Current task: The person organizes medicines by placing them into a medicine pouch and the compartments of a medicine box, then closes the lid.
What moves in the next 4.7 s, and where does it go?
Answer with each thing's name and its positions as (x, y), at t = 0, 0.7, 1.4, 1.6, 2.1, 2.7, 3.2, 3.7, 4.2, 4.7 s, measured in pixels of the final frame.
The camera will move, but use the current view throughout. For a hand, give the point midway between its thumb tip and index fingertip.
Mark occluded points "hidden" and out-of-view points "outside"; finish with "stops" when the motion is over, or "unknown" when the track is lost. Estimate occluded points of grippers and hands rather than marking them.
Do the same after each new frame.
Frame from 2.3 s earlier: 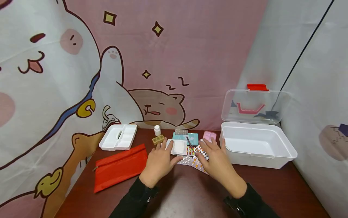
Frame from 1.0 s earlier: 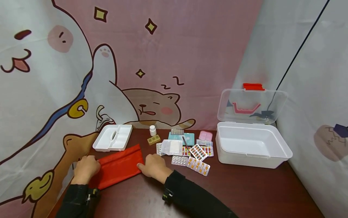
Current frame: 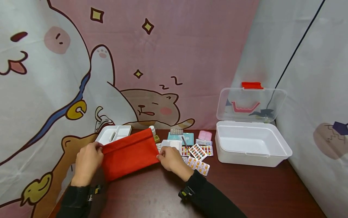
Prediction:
red zip pouch: (130, 154) (141, 152) (144, 148) (140, 148) (141, 149) (143, 149) (142, 153) (141, 157) stops
left hand: (102, 150) (124, 146) (139, 143) (138, 141) (140, 144) (140, 145) (134, 147) (134, 150) (133, 151) (136, 150)
right hand: (160, 158) (170, 152) (175, 142) (167, 147) (147, 153) (147, 160) (152, 164) (152, 167) (153, 169) (172, 146)

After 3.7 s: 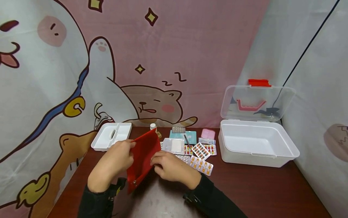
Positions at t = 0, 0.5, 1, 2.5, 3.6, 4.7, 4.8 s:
white blister pack of dark orange capsules: (201, 151) (201, 151) hidden (197, 150) (180, 140) (145, 161) (144, 164)
right hand: (154, 168) (156, 169) (175, 146) (202, 151) (185, 134) (146, 154) (145, 157)

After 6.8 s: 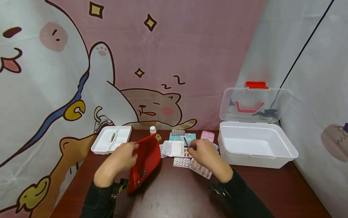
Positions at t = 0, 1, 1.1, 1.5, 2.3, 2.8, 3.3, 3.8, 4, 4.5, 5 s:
blister pack of yellow-orange capsules: (200, 169) (200, 167) (200, 167) (199, 165) (173, 153) (157, 154) (150, 158) (146, 162) (146, 162) (145, 166) (144, 165)
right hand: (190, 150) (202, 169) (202, 168) (200, 162) (174, 147) (160, 146) (152, 151) (149, 154) (150, 155) (150, 155) (153, 154)

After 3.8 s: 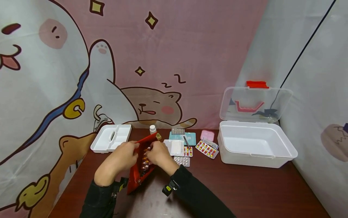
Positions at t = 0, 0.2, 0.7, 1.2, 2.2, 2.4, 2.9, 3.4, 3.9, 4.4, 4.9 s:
silver blister pack of round tablets: (183, 161) (183, 161) (183, 161) (183, 161) (183, 161) (181, 162) (181, 163) (180, 164) (180, 166) (176, 153) (160, 149)
right hand: (149, 153) (150, 154) (150, 154) (153, 153) (180, 155) (182, 159) (184, 164) (183, 163) (183, 165) (178, 151) (161, 145)

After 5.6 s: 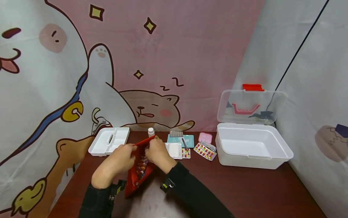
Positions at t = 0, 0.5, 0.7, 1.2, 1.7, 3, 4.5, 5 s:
blister pack of red and yellow capsules: (205, 151) (205, 151) (205, 151) (205, 151) (205, 151) (200, 151) (193, 147) (170, 150)
right hand: (150, 151) (147, 151) (148, 151) (148, 151) (170, 146) (202, 153) (194, 142) (172, 143)

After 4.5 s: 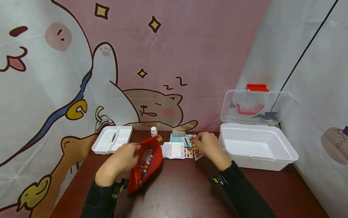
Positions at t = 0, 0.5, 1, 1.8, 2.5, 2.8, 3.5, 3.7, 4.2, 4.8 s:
blister pack of red and yellow capsules: (196, 147) (173, 149) (155, 154) (149, 158) stops
wrapped adhesive bandage: (210, 147) (210, 147) (210, 147) (210, 147) (210, 147) (210, 147) (208, 148) (207, 148) (205, 151) (204, 151)
right hand: (197, 142) (175, 143) (157, 148) (152, 151) (152, 153) (159, 149) (205, 146) (209, 149) stops

